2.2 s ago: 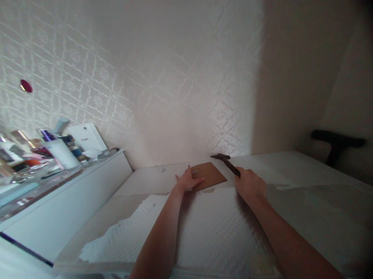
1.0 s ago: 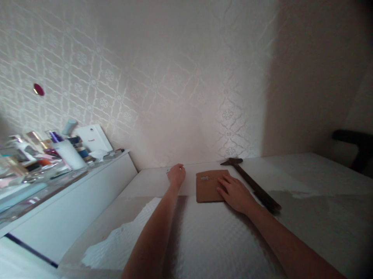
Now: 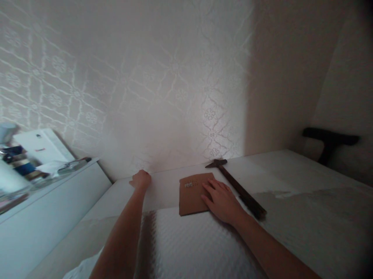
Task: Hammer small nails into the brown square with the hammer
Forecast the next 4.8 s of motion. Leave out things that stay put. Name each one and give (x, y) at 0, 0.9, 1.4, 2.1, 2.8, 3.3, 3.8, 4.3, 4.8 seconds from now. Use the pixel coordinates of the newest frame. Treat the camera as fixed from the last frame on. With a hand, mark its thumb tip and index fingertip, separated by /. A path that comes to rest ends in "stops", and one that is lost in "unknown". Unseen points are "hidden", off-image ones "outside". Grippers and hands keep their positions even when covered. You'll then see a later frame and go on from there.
hammer with dark handle: (233, 181) (233, 181) (233, 181) (233, 181) (233, 181) (233, 181) (233, 181) (233, 182) (229, 172)
small silver nail: hidden (185, 183) (189, 188) stops
left hand: (146, 176)/(145, 176) (189, 178)/(192, 176) (193, 182)/(195, 181) (193, 183)/(195, 183) (193, 185)/(195, 184) (192, 187)/(194, 184) (196, 192)/(190, 180) (229, 209)/(218, 199) (218, 201)/(215, 188)
right hand: (204, 195)/(203, 186) (203, 197)/(202, 187) (203, 197)/(202, 187) (203, 197)/(202, 187) (203, 198)/(202, 187) (203, 198)/(202, 188) (203, 197)/(202, 187) (236, 189)/(237, 178) (234, 177)/(231, 169)

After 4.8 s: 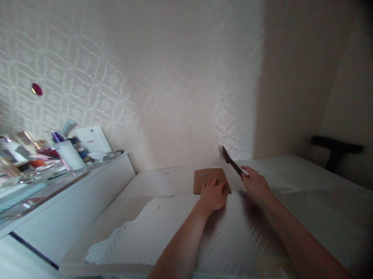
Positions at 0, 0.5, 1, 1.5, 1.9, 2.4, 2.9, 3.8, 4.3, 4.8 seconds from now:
hammer with dark handle: (238, 170) (226, 173) stops
left hand: (228, 192)/(225, 183) (223, 189)/(222, 179) (223, 189)/(222, 181) (223, 189)/(222, 180) (223, 189)/(223, 179) (224, 189)/(223, 179) (224, 189)/(222, 179) (224, 189)/(222, 179) (220, 189)/(213, 177) (213, 185)/(211, 182)
right hand: (243, 174)/(240, 168) (228, 179)/(225, 170) stops

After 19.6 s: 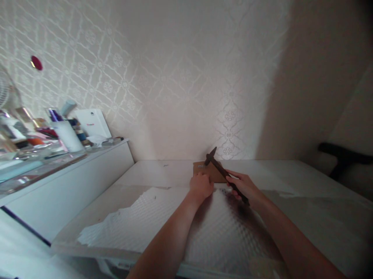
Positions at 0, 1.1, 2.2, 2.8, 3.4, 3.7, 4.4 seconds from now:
hammer with dark handle: (223, 172) (223, 173) hidden (223, 172) (223, 172) (224, 171) (235, 169)

